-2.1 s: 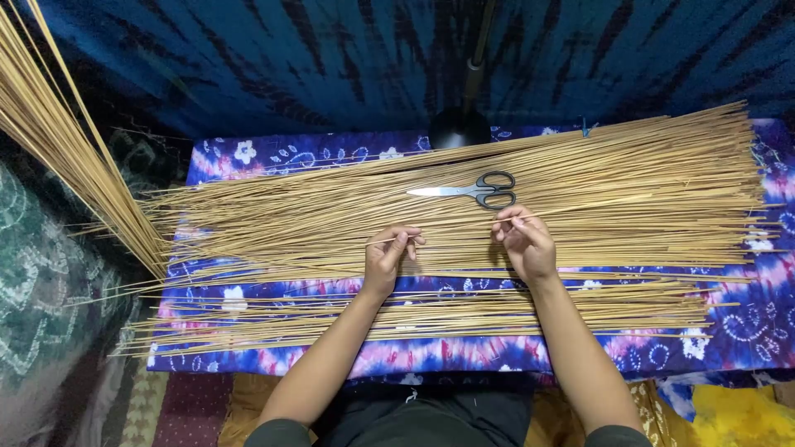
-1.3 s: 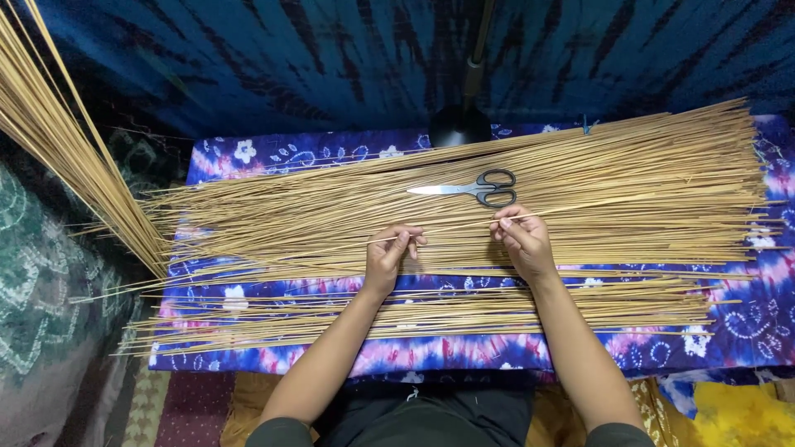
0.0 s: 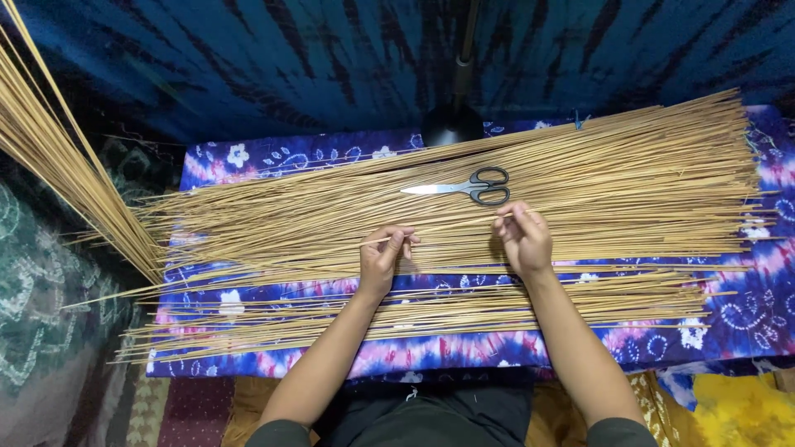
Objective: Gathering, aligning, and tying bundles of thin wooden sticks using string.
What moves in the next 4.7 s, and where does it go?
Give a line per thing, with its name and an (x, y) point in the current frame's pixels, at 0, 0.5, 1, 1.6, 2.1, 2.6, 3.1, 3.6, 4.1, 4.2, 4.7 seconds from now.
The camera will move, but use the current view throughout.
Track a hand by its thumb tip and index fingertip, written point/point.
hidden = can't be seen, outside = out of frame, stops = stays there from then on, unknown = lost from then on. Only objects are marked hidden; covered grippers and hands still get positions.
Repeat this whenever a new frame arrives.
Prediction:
left hand: (401, 230)/(414, 231) (401, 230)/(415, 231) (403, 230)/(415, 231) (412, 235)/(421, 233) (412, 235)/(422, 233) (413, 237)/(423, 235) (411, 236)/(422, 235) (411, 236)/(422, 235) (408, 234)/(419, 233) (409, 234)/(421, 233) (416, 237)/(428, 235)
right hand: (517, 206)/(504, 209) (488, 217)/(474, 218) (494, 220)/(483, 215) (476, 230)/(477, 221) (476, 226)/(477, 223) (469, 234)/(480, 226) (465, 246)/(479, 242) (465, 246)/(477, 241) (479, 239)/(473, 223) (489, 220)/(476, 225) (516, 216)/(499, 221)

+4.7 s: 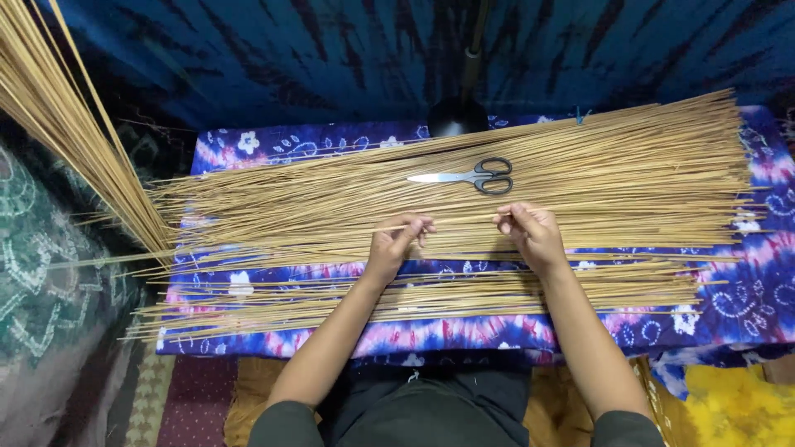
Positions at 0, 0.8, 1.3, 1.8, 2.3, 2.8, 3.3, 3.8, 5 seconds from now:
thin wooden stick: (350, 233) (346, 305) hidden hidden hidden hidden hidden hidden hidden
left hand: (421, 220)/(433, 218) (439, 305)/(451, 299) (369, 317)/(383, 320) (402, 280)/(408, 265) (425, 229)/(428, 221) (422, 228)/(422, 223) (420, 226)/(421, 222) (411, 220)/(412, 217) (374, 207)/(378, 201)
right hand: (517, 203)/(500, 208) (531, 306)/(526, 305) (573, 283)/(569, 279) (554, 264)/(563, 266) (462, 223)/(464, 219) (464, 226)/(466, 225) (468, 216)/(470, 218) (493, 210)/(484, 209) (529, 180)/(542, 186)

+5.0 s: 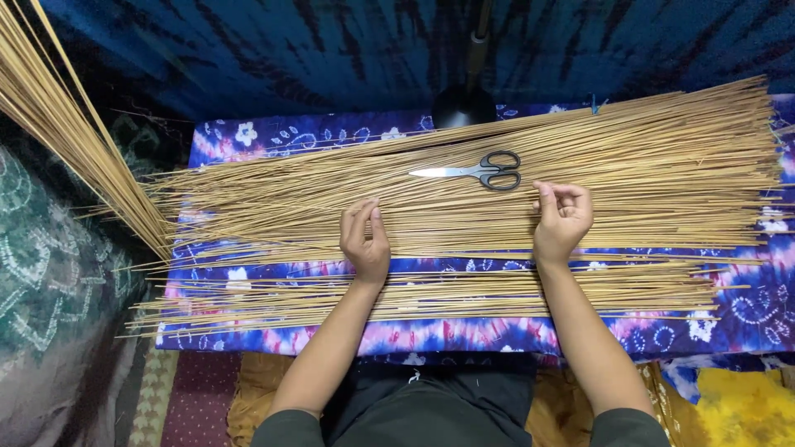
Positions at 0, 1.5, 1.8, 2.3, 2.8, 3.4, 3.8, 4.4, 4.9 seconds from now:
thin wooden stick: (385, 204) (379, 210) (378, 227) (376, 214) (377, 215) (378, 236) (374, 213) (374, 222) (375, 221)
left hand: (376, 208)/(380, 201) (376, 205)/(387, 207) (409, 221)/(416, 220) (380, 207)/(395, 205) (379, 209)/(392, 206) (425, 228)/(433, 225) (377, 208)/(388, 206) (396, 215)/(408, 218) (399, 214)/(407, 218)
right hand: (543, 181)/(556, 188) (542, 191)/(525, 193) (513, 209)/(498, 211) (536, 199)/(518, 197) (530, 197)/(517, 197) (492, 220)/(479, 219) (528, 201)/(515, 198) (506, 214)/(502, 213) (504, 215)/(514, 219)

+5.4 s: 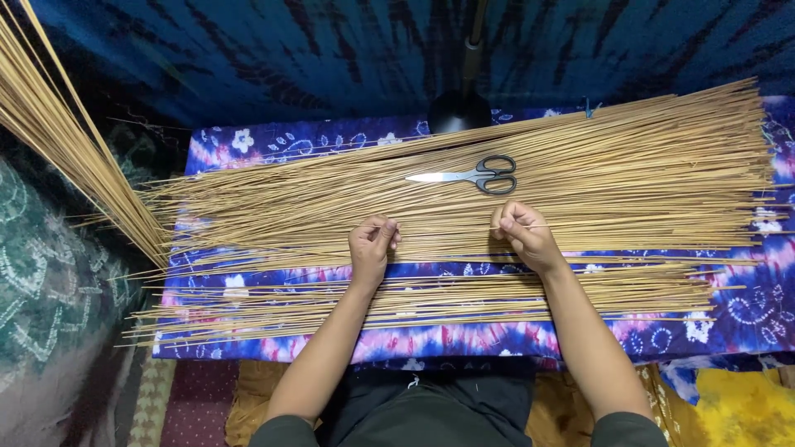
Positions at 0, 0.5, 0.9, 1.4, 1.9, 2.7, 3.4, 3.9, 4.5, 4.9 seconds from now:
thin wooden stick: (370, 225) (370, 225) (369, 225) (369, 225) (368, 226) (365, 219) (363, 228) (361, 236) stops
left hand: (394, 217)/(398, 232) (393, 216)/(395, 235) (393, 216)/(394, 237) (392, 215)/(395, 236) (392, 216)/(394, 237) (366, 212)/(387, 224) (385, 218)/(402, 224) (409, 226)/(421, 230) stops
right hand: (500, 218)/(508, 230) (495, 225)/(509, 236) (495, 226)/(507, 236) (491, 229)/(506, 237) (492, 230)/(503, 237) (523, 202)/(508, 209) (518, 205)/(502, 206) (499, 216)/(483, 218) stops

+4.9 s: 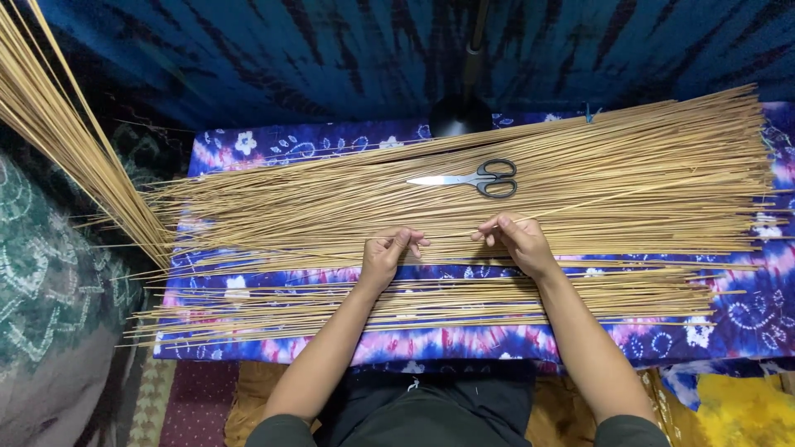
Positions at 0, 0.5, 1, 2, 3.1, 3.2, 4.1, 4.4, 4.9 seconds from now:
thin wooden stick: (360, 240) (357, 243) (358, 244) (354, 247) (350, 249) (350, 249) (354, 255) (354, 251) (354, 248)
left hand: (407, 229)/(422, 233) (414, 234)/(423, 232) (412, 233)/(421, 230) (417, 237)/(425, 236) (422, 242)/(428, 243) (421, 240)/(428, 241) (422, 240)/(430, 238) (418, 237)/(428, 238) (410, 231)/(421, 234)
right hand: (501, 217)/(481, 225) (505, 216)/(484, 218) (507, 215)/(490, 215) (504, 217)/(495, 225) (484, 234)/(472, 235) (485, 231)/(473, 232) (501, 222)/(488, 228) (493, 226)/(484, 234) (507, 218)/(491, 219)

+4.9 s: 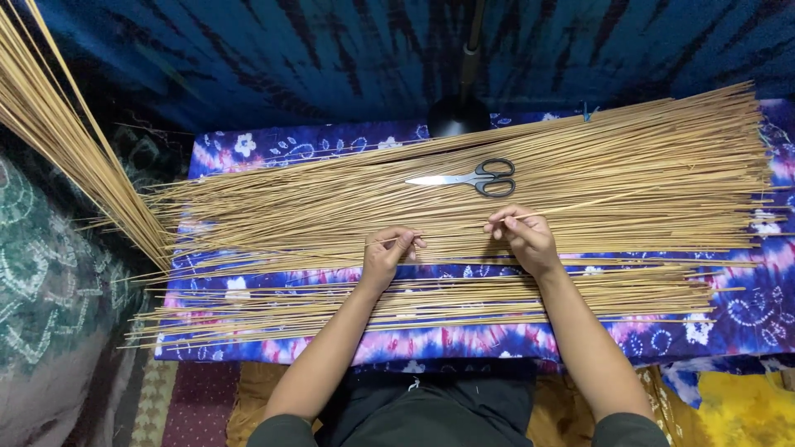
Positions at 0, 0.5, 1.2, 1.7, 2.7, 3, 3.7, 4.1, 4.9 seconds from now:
thin wooden stick: (355, 247) (355, 247) (356, 247) (354, 245) (351, 241) (351, 245) (353, 244) (352, 241) (356, 274)
left hand: (411, 231)/(421, 233) (408, 230)/(420, 229) (413, 232)/(421, 234) (411, 231)/(419, 234) (404, 226)/(414, 228) (416, 233)/(421, 240) (411, 228)/(418, 235) (414, 230)/(420, 237) (426, 262)/(436, 263)
right hand: (507, 217)/(491, 218) (516, 213)/(494, 215) (508, 216)/(491, 219) (490, 227)/(476, 224) (508, 216)/(489, 215) (495, 224)/(478, 226) (500, 217)/(480, 217) (507, 214)/(489, 218) (493, 265)/(485, 261)

